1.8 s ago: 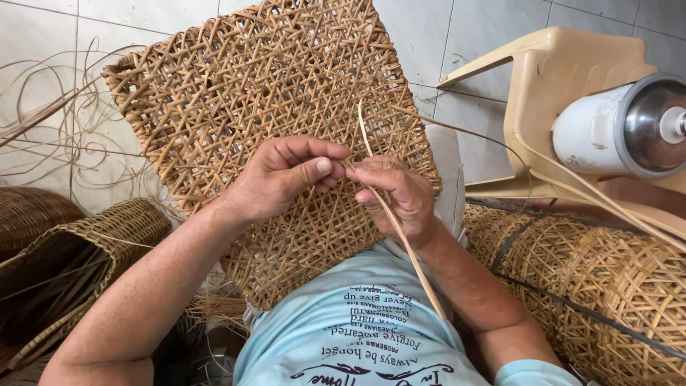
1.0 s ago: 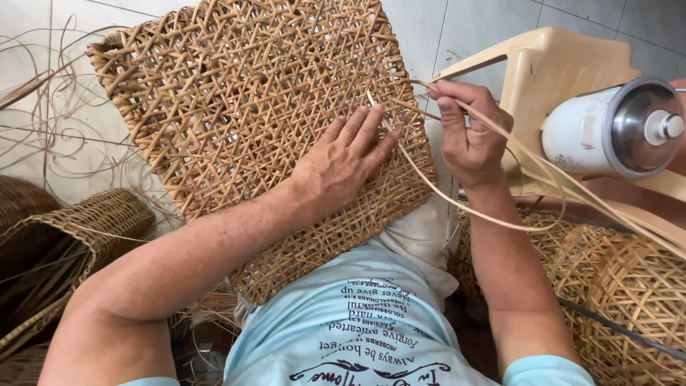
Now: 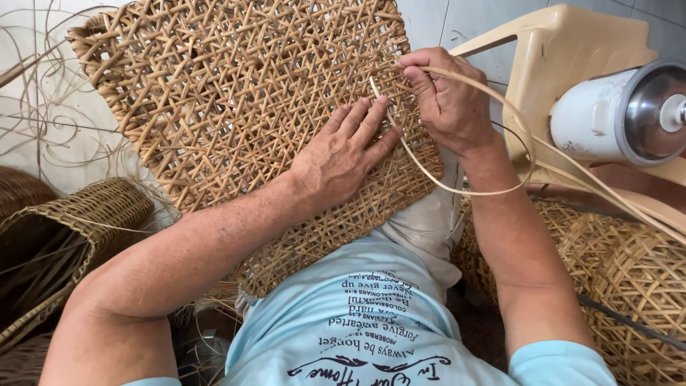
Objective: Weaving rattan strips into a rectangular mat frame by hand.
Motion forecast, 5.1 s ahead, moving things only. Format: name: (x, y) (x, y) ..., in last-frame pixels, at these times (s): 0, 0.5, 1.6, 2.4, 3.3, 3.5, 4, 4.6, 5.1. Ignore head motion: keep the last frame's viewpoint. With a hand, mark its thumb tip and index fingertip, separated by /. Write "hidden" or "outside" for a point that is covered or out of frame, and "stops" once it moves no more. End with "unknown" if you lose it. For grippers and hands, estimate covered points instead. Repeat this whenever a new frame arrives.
woven rattan mat frame: (257, 116) (259, 116) (260, 119) (262, 123) (267, 121) stops
left hand: (358, 161)/(396, 127) (363, 163)/(394, 128) (357, 137)/(371, 117) (361, 121)/(363, 112) (338, 78)/(340, 72) (338, 79)/(333, 78) (347, 76)/(358, 65) (336, 59)/(345, 56) (323, 51)/(333, 48)
right hand: (406, 66)/(405, 63) (406, 64)/(403, 61) (421, 64)/(413, 60) (417, 67)/(411, 64) (421, 68)/(411, 64) (419, 70)/(410, 64) (431, 71)/(426, 63) stops

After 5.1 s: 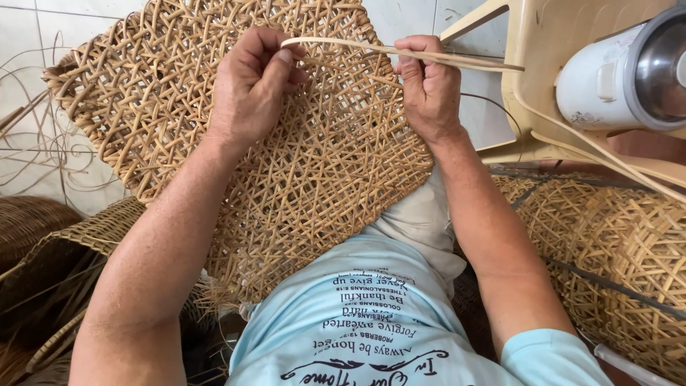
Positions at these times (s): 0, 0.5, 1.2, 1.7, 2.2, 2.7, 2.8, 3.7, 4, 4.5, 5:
woven rattan mat frame: (238, 133) (238, 133) (232, 133) (238, 132) (239, 135) (238, 135) (237, 135) (251, 133) (256, 137) (261, 132) (250, 128)
long thin rattan strip: (418, 54) (420, 62) (415, 56) (421, 62) (422, 59) (422, 58) (421, 58) (439, 46) (423, 97) (414, 94) (413, 91)
left hand: (285, 55)/(293, 50) (290, 98)/(297, 98) (301, 60)/(304, 63) (300, 21)/(308, 18) (307, 30)/(312, 30) (303, 26)/(308, 29) (303, 25)/(307, 32) (323, 61)/(325, 59) (333, 60)/(335, 50) (286, 35)/(289, 27) outside
right hand: (403, 54)/(396, 47) (400, 54)/(394, 48) (400, 56)/(393, 52) (403, 60)/(397, 54) (404, 60)/(397, 52) (405, 57)/(398, 52) (405, 58)/(398, 52) (449, 53)/(446, 52) (473, 92)/(478, 73) (500, 101)/(500, 88) (440, 101)/(439, 99)

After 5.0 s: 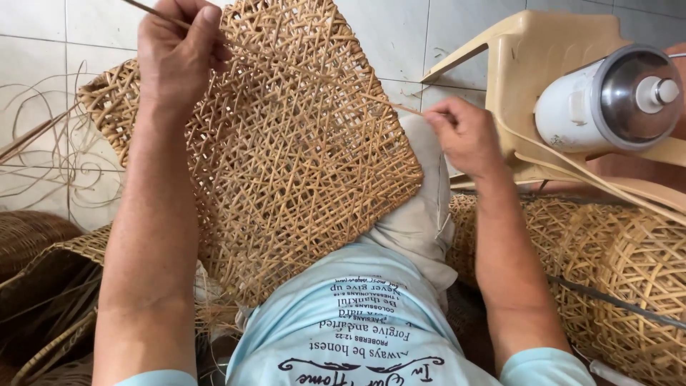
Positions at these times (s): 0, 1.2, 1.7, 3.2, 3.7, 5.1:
long thin rattan strip: (405, 108) (404, 103) (385, 103) (412, 104) (401, 88) (386, 83)
left hand: (212, 8)/(213, 16) (278, 80)/(287, 76) (307, 83)/(320, 81) (324, 111)/(334, 85) (318, 114)/(333, 89) (323, 126)/(336, 109)
right hand: (429, 119)/(429, 117) (437, 116)/(438, 123) (403, 108)/(399, 111) (426, 110)/(431, 101) (417, 82)/(423, 90) (405, 73)/(411, 94)

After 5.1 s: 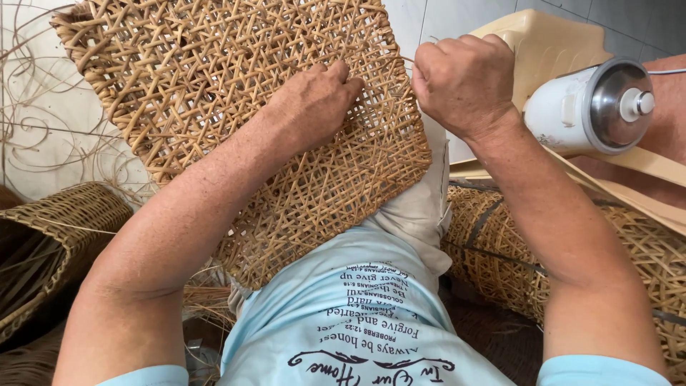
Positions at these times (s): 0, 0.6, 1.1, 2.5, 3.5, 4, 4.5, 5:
long thin rattan strip: (409, 60) (408, 65) (392, 44) (375, 25) hidden hidden (403, 70) (424, 68)
left hand: (332, 101)/(347, 84) (335, 99)/(349, 85) (335, 98)/(351, 84) (335, 99)/(353, 83) (335, 99)/(354, 81) (337, 100)/(357, 81) stops
right hand: (429, 51)/(434, 74) (429, 53)/(434, 67) (429, 47)/(432, 52) (415, 44)/(414, 35) (403, 43)/(407, 42) (417, 51)/(421, 40) (425, 68)/(432, 72) (447, 63)/(452, 66)

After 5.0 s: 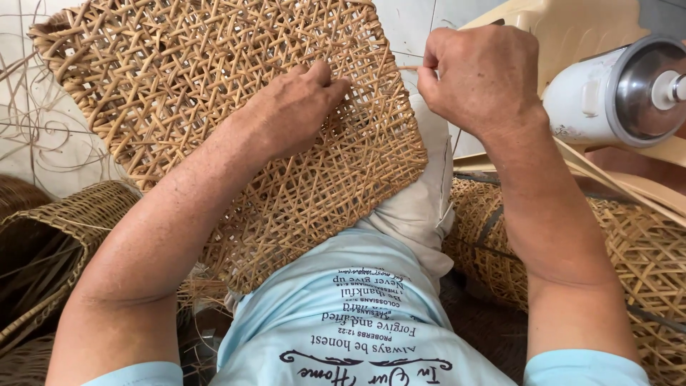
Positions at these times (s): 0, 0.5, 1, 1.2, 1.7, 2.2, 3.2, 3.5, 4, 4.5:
long thin rattan strip: (409, 68) (392, 59) (376, 62) (380, 66) (382, 67) (379, 63) (369, 58) (367, 60) (358, 66) (359, 65)
left hand: (313, 102)/(347, 82) (312, 106)/(343, 83) (313, 112)/(342, 85) (319, 108)/(342, 86) (309, 116)/(341, 89) (301, 128)/(331, 104) (317, 95)/(322, 72) (316, 87)/(320, 58) (319, 60)/(315, 69) (286, 42)/(283, 48)
right hand: (435, 61)/(440, 65) (411, 42)/(416, 66) (393, 54)/(407, 64) (400, 59)/(411, 64) (406, 60)/(410, 65) (402, 58)/(406, 60) (382, 58)/(392, 61) (375, 58)/(387, 63) (365, 71)/(369, 72) (364, 68)/(368, 69)

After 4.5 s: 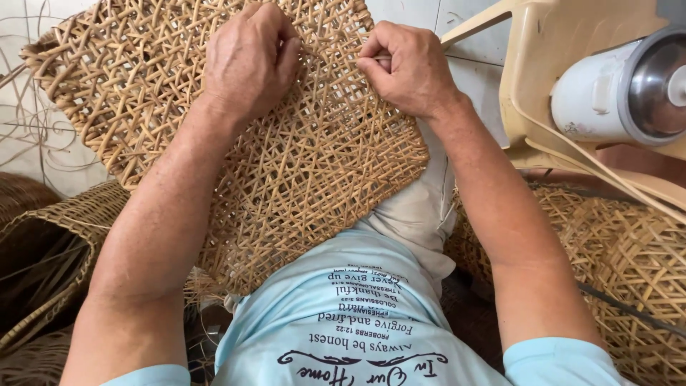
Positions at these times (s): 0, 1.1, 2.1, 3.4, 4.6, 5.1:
long thin rattan strip: (359, 59) (400, 56) (397, 56) (404, 57) (403, 52) (400, 53)
left hand: (284, 36)/(281, 42) (305, 68)/(295, 48) (303, 69)/(293, 46) (306, 74)/(296, 48) stops
right hand: (364, 62)/(368, 63) (424, 60)/(430, 60) (424, 58)/(429, 57) (429, 56)/(431, 58) (428, 47)/(438, 67) (428, 46)/(435, 67)

